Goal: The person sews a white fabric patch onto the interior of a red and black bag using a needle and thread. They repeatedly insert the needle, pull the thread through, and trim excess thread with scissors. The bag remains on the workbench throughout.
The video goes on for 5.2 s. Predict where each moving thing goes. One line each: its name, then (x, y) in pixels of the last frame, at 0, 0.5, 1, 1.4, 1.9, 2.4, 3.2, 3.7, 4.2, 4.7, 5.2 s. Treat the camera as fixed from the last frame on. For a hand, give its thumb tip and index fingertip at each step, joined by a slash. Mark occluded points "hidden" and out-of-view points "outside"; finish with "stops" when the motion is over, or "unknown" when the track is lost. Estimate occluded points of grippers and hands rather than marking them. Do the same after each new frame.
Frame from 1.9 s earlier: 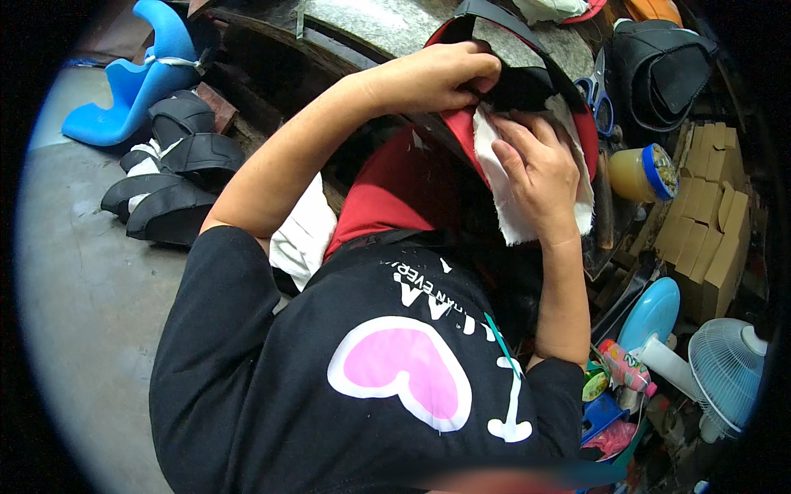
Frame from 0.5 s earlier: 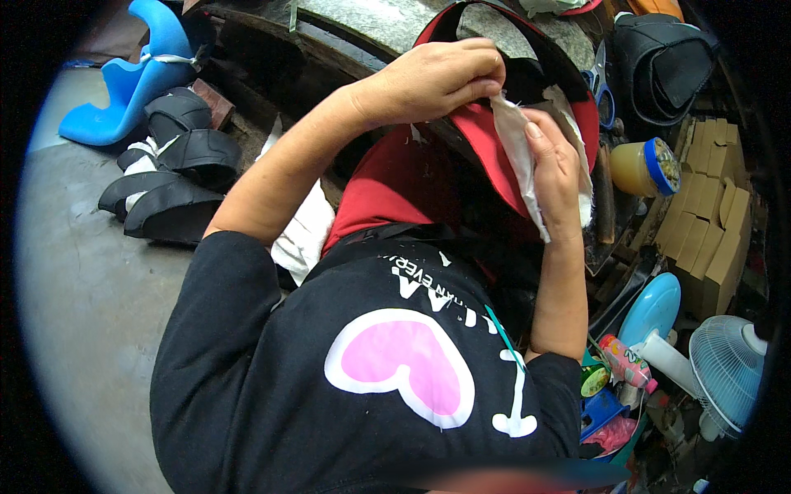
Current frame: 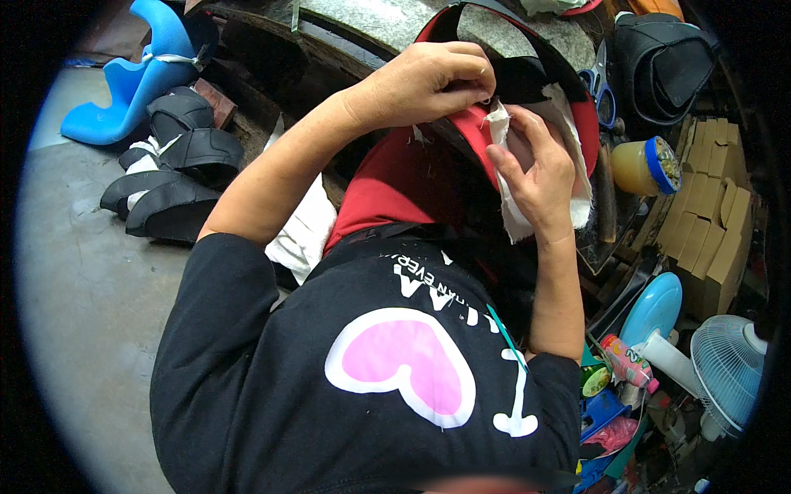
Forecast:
white fabric patch: (525, 158) (530, 157) (531, 148) (526, 153) (544, 149) (521, 158) (508, 162) (517, 163) stops
left hand: (480, 99)/(484, 91) (477, 111)/(476, 100) (437, 110)/(448, 101) (445, 116)/(451, 104) (465, 86)/(474, 78) (470, 84)/(485, 73) (445, 113)/(454, 103) (466, 78)/(470, 76) (469, 75)/(470, 73) (481, 91)/(485, 80) (483, 90)/(474, 76)
right hand: (487, 144)/(508, 111) (478, 160)/(496, 114) (495, 154)/(495, 127) (466, 163)/(478, 113) (482, 145)/(472, 117) (475, 152)/(459, 127) (500, 142)/(492, 123) (516, 103)/(513, 87) (492, 96)/(502, 86) (510, 120)/(516, 105) (527, 123)/(526, 102)

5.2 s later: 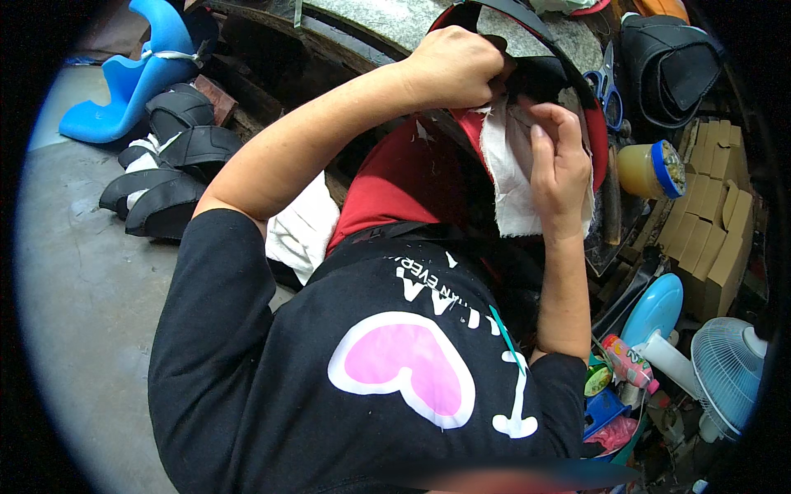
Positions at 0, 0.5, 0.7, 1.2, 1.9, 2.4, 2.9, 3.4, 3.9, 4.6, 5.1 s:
red and black bag: (529, 78) (534, 74) (529, 75) (522, 77) (517, 77) (511, 77) (515, 66) stops
white fabric patch: (524, 163) (520, 163) (522, 164) (516, 164) (522, 165) (509, 166) (510, 154) stops
left hand: (490, 89)/(481, 75) (478, 97)/(505, 86) (467, 107)/(483, 105) (459, 110)/(472, 101) (490, 136)/(480, 98) (423, 108)/(435, 102) (448, 93)/(449, 85) (446, 64)/(452, 54) (462, 85)/(441, 79) (449, 77)/(468, 51) (441, 102)/(443, 91)
right hand: (535, 124)/(534, 103) (522, 122)/(523, 96) (525, 120)/(525, 96) (518, 123)/(503, 102) (507, 124)/(504, 104) (488, 129)/(489, 108) (503, 107)/(494, 85) (501, 117)/(480, 94) (495, 117)/(477, 94) (497, 117)/(472, 91) (512, 112)/(504, 89)

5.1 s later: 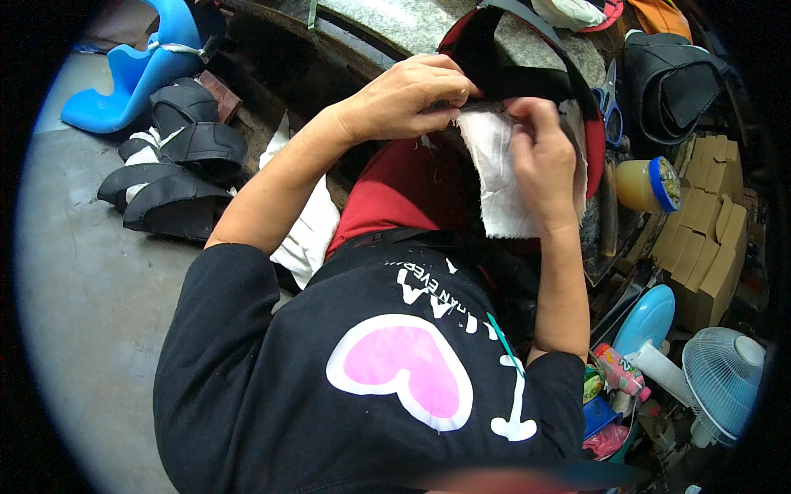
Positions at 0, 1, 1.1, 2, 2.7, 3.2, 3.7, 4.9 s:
white fabric patch: (509, 165) (530, 162) (525, 161) (529, 169) (534, 170) (530, 171) (527, 168) (538, 164)
blue-handled scissors: (609, 101) (609, 101) (609, 101) (677, 149) (513, 202) (523, 213) (523, 209) (567, 182)
left hand: (449, 112)/(452, 101) (479, 115)/(502, 86) (483, 117)/(504, 91) (478, 112)/(483, 102) (477, 111)/(483, 104) (469, 119)/(460, 108) (479, 108)/(478, 89) (473, 99)/(478, 90)
right hand: (517, 125)/(511, 103) (492, 176)/(501, 171) (518, 201)/(529, 198) (649, 189)/(664, 171) (540, 220)/(510, 219) (546, 236)/(520, 229) (547, 226)/(515, 217) (569, 210)/(590, 173)

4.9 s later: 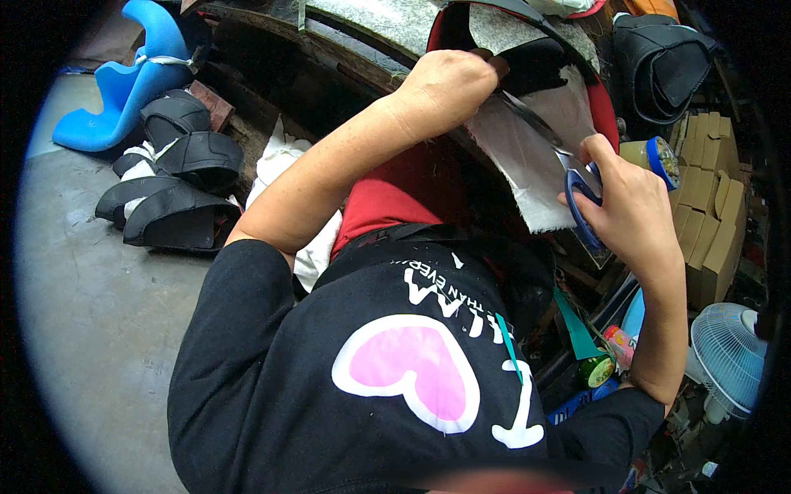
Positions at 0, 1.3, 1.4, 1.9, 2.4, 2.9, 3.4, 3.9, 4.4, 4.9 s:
red and black bag: (525, 68) (526, 66) (530, 66) (530, 68) (533, 66) (539, 70) (553, 71) (555, 55) (554, 75) (554, 75)
white fabric patch: (538, 151) (549, 139) (559, 144) (563, 149) (551, 143) (549, 147) (573, 151) (565, 155) (574, 199) (574, 199)
blue-handled scissors: (569, 167) (686, 204) (703, 125) (595, 69) hidden hidden hidden (622, 114) stops
left hand: (469, 90)/(473, 81) (484, 91)/(491, 79) (483, 105)/(487, 93) (486, 135)/(501, 102) (481, 122)/(503, 81) (483, 137)/(500, 106) (525, 131)/(519, 103) (544, 109)/(540, 83) (623, 203)/(613, 174) (617, 97)/(602, 170)
right hand: (572, 194)/(590, 157) (667, 218)/(676, 154) (703, 139)/(698, 118) (598, 76)/(604, 75) (528, 122)/(527, 82) (561, 118)/(567, 78) (588, 121)/(613, 91) (594, 108)/(607, 94) (685, 252)/(642, 142) (631, 270)/(608, 124)

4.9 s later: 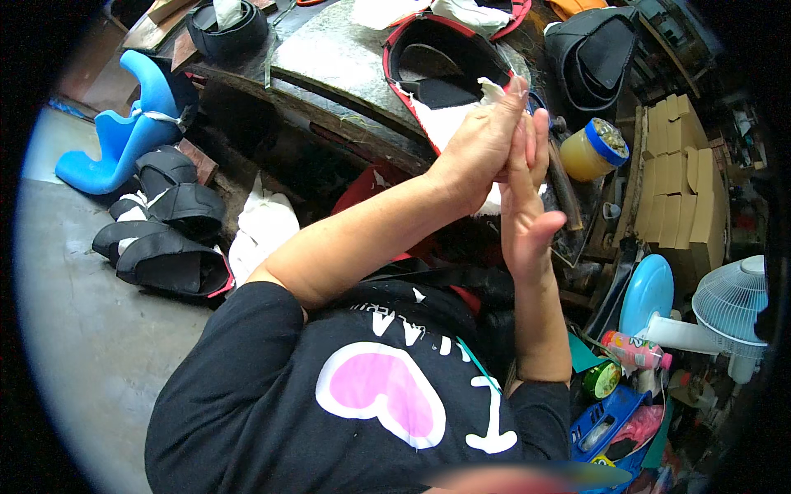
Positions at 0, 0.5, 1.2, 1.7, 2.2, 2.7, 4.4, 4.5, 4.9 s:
left hand: (519, 79)/(527, 151) (545, 115)/(538, 158) (520, 131)/(515, 126) (505, 106)/(504, 131) (513, 115)/(499, 136) (524, 173)/(512, 161) (545, 173)/(573, 138) (558, 166)/(580, 132) (613, 163)/(619, 132)
right hand: (575, 226)/(525, 111) (583, 229)/(529, 125) (608, 195)/(519, 111) (606, 227)/(519, 122) (527, 259)/(500, 149) (529, 167)/(538, 164) (611, 201)/(580, 147) (615, 183)/(614, 144) (572, 166)/(628, 153)

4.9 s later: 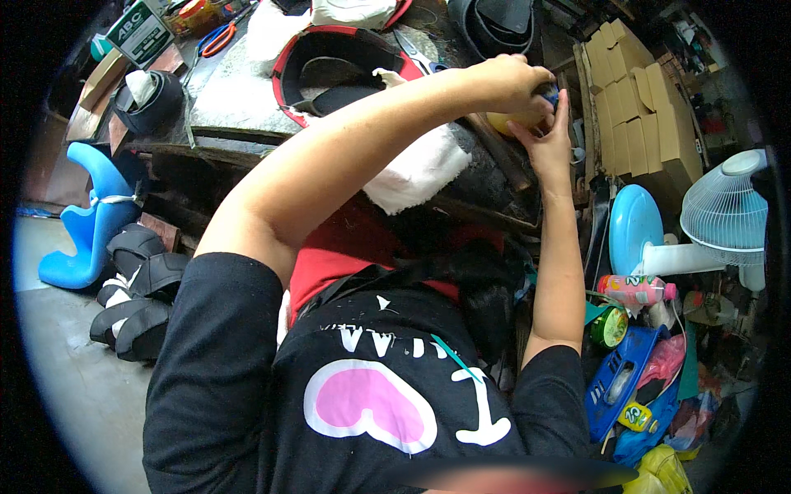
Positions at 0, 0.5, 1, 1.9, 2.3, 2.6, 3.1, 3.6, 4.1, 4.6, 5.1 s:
red and black bag: (340, 79) (340, 79) (340, 79) (340, 79) (340, 79) (364, 69) (343, 74) stops
white fabric patch: (408, 154) (408, 154) (408, 154) (408, 154) (408, 154) (380, 148) (384, 119) (393, 117) (402, 117) (405, 117) (394, 118)
left hand: (548, 107)/(546, 73) (553, 67)/(536, 52) (555, 73)/(542, 54) (532, 124)/(556, 97) (547, 133)/(571, 79) (368, 52)/(374, 31) (343, 122)/(336, 115) (325, 118)/(321, 112) (316, 117)/(318, 100) stops
right hand: (508, 124)/(564, 91) (534, 108)/(568, 71) (512, 114)/(538, 91) (562, 101)/(572, 85) (557, 91)/(574, 78) (547, 74)/(599, 51) (421, 57)/outside (368, 126)/(350, 102) (347, 154)/(339, 133) (335, 139)/(342, 112) (316, 173)/(322, 145)

